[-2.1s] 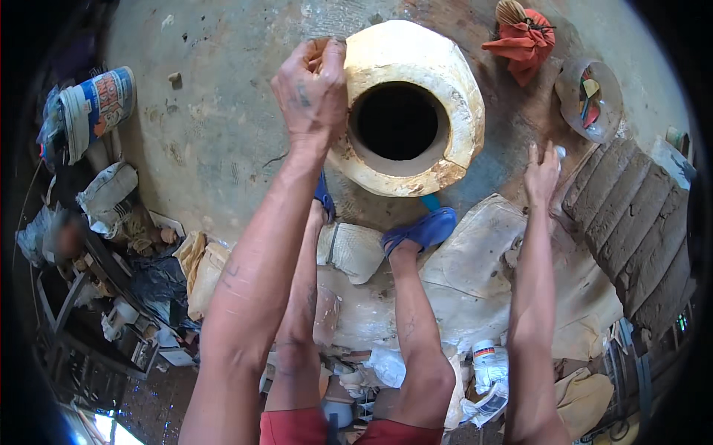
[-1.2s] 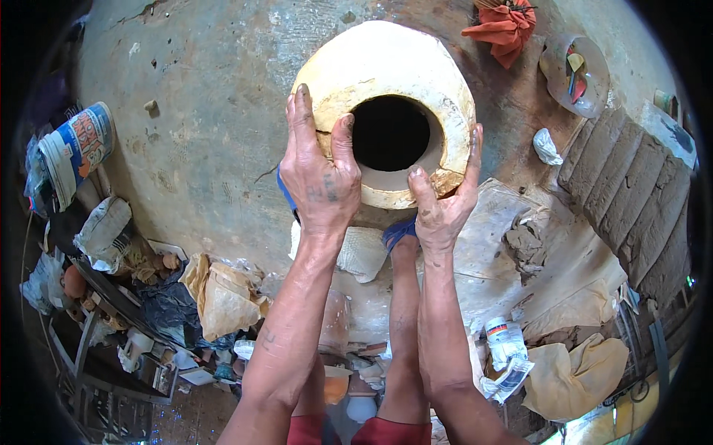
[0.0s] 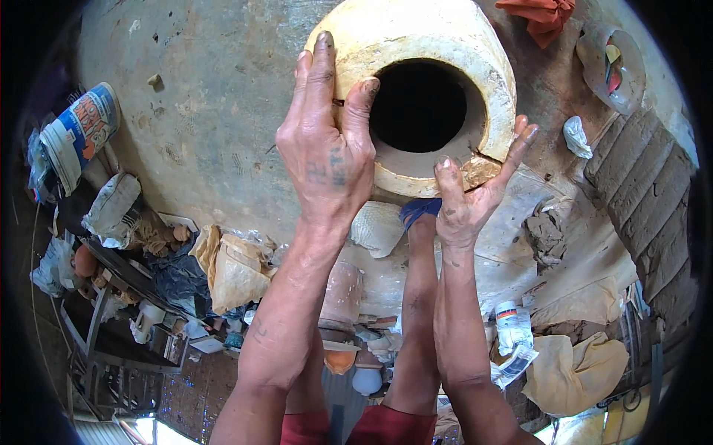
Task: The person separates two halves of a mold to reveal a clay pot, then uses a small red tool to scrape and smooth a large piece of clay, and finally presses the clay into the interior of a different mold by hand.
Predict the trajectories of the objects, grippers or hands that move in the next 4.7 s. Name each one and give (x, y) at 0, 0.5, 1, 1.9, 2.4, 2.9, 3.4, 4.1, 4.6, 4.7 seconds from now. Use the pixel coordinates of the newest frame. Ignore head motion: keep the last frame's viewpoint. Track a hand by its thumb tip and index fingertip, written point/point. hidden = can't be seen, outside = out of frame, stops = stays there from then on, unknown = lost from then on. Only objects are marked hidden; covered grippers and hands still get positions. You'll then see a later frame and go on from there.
cream plaster mold half with orange interior: (414, 33) (409, 27) (421, 40) (410, 74) (421, 54) outside outside outside stops
cream plaster mold half with mottled edges: (412, 186) (403, 182) (404, 176) (400, 186) (401, 181) (401, 181) (401, 181) (400, 183) (396, 230) (387, 241)
brown wet clay pot: (423, 111) (420, 109) (411, 119) (399, 158) (414, 81) (414, 81) (414, 81) (413, 82) (403, 121) (402, 132)
left hand: (367, 88)/(326, 46) (379, 85)/(334, 40) (283, 44)/(284, 46) (325, 30)/(351, 43) (337, 3)/(360, 16) outside unknown
right hand: (443, 164)/(536, 127) (442, 163)/(535, 129) (539, 120)/(522, 106) (493, 62)/(471, 65) (510, 47)/(480, 50) outside unknown

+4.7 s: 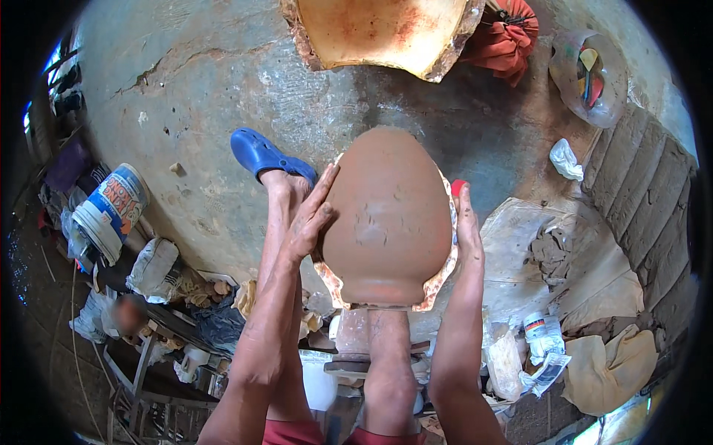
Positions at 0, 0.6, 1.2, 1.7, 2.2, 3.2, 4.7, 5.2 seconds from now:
cream plaster mold half with mottled edges: (384, 305) (324, 282) (144, 343) hidden hidden hidden hidden hidden
brown wet clay pot: (388, 215) (376, 223) (156, 249) hidden hidden hidden hidden hidden
left hand: (332, 205)/(328, 169) (326, 170)/(339, 165) (151, 186)/(163, 176) (54, 122)/(59, 114) unknown
right hand: (467, 187)/(444, 195) (449, 214)/(437, 210) (267, 218)/(261, 202) unknown

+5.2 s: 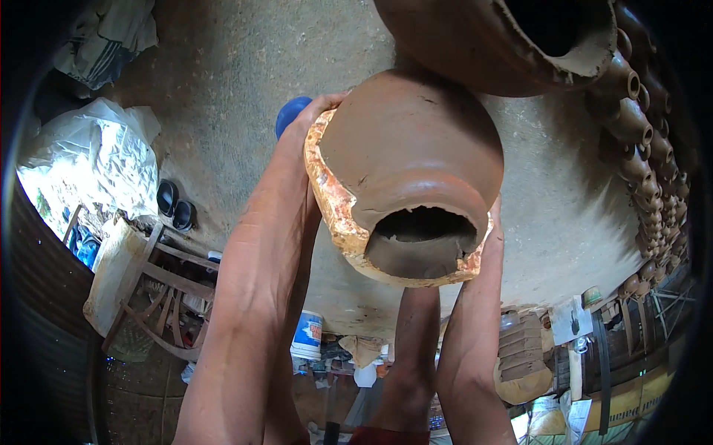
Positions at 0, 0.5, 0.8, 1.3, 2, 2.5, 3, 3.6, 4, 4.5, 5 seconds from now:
cream plaster mold half with mottled edges: (373, 267) (383, 268) (377, 269) (358, 236) (407, 175) stops
brown wet clay pot: (410, 169) (416, 168) (406, 166) (385, 152) (454, 251) stops
red tied cloth powder bag: (487, 316) (487, 316) (487, 316) (487, 316) (487, 316) (487, 316) (487, 316) (487, 316) (487, 314) (489, 312) (474, 341)
left hand: (350, 92)/(362, 97) (353, 91)/(364, 95) (350, 97)/(358, 96) (262, 142)/(276, 130) (399, 343)/(397, 314) (421, 403)/(423, 384) (437, 377)/(437, 366) (439, 345)/(437, 335) (436, 331)/(425, 321) (444, 320)/(443, 313) (440, 320)/(438, 313)
right hand: (484, 173)/(464, 172) (488, 178)/(465, 177) (483, 170)/(459, 168) (502, 175)/(477, 175) (471, 348)/(470, 340) (422, 388)/(428, 370) (384, 368)/(381, 365) (447, 354)/(448, 351) (482, 320)/(487, 312) (483, 315)/(488, 315) (472, 347)/(476, 348)

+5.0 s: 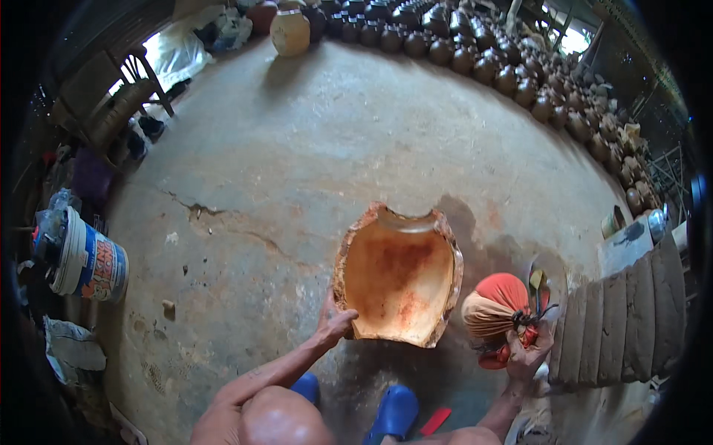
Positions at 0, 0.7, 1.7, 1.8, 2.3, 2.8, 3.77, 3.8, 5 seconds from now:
cream plaster mold half with orange interior: (399, 276) (407, 276) (405, 288) (407, 284) (420, 292) (418, 279) (419, 289) (416, 289) (409, 281)
red tied cloth powder bag: (499, 311) (368, 293) (415, 230) (415, 225) (444, 262) (438, 308) (403, 270) (402, 268) (467, 231)
left hand: (358, 312)/(344, 282) (335, 262)/(361, 262) (370, 292)/(363, 256) (371, 287)/(364, 250) (404, 282)/(392, 238) (390, 291)/(378, 248) (384, 264)/(379, 248) (383, 263)/(378, 246) (334, 269)/(333, 258)
right hand: (512, 334)/(522, 319) (379, 305)/(384, 298) (430, 233)/(437, 223) (431, 232)/(438, 220) (450, 270)/(454, 265) (437, 319)/(442, 310) (413, 270)/(422, 262) (413, 269)/(422, 260) (470, 226)/(483, 218)

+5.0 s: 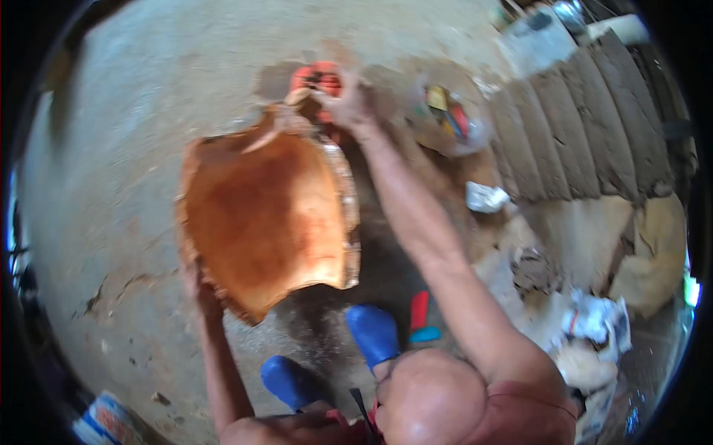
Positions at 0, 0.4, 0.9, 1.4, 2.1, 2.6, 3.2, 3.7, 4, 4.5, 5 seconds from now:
cream plaster mold half with orange interior: (270, 214) (281, 193) stops
red tied cloth powder bag: (317, 91) (317, 108) stops
small red scraper: (419, 310) (419, 310) (425, 300) (497, 149) (471, 105) (642, 62) (623, 34) (662, 140) (671, 137) (667, 166) (628, 56)
left hand: (197, 257)/(193, 238) (215, 349)/(188, 330) (261, 404)/(219, 375) outside/(237, 425) (442, 300)/(370, 279) (628, 69)/(591, 50) (600, 35)/(579, 46) (629, 222)/(602, 217) (647, 213)/(628, 199) (649, 205)/(632, 191) (657, 207)/(634, 199)
right hand: (313, 87)/(327, 67) (439, 277)/(446, 264) (414, 320)/(423, 314) (492, 165)/(490, 162) (470, 122)/(468, 122) (639, 78)/(638, 79) (616, 49)/(610, 46) (654, 156)/(649, 147) (662, 153)/(660, 145) (660, 183)/(656, 173) (620, 64)/(614, 58)

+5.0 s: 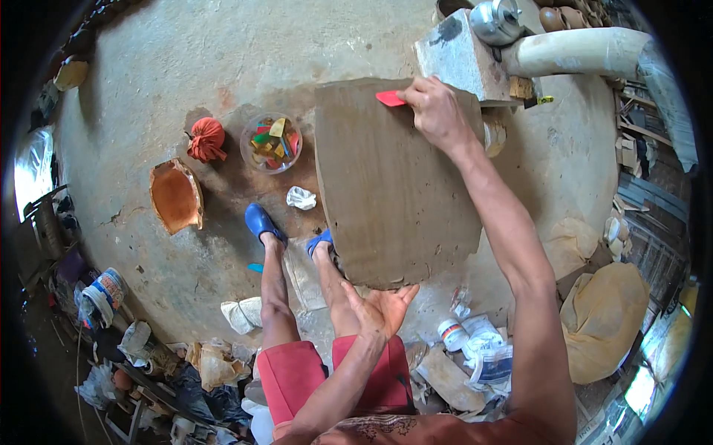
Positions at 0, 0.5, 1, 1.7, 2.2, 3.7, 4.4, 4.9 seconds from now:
small red scraper: (391, 98) (409, 212) (431, 244) (441, 170) (451, 273) (447, 302) (444, 301) (445, 296)
left hand: (339, 282)/(387, 260) (338, 284)/(381, 260) (344, 281)/(388, 264) (329, 281)/(349, 270) (467, 200)/(469, 192) (461, 190)/(467, 185) (452, 193)/(462, 189) (476, 198)/(488, 193)
right hand: (417, 101)/(402, 95) (431, 216)/(425, 207) (444, 252)/(436, 243) (464, 174)/(454, 171) (461, 287)/(459, 274) (444, 305)/(448, 299) stops

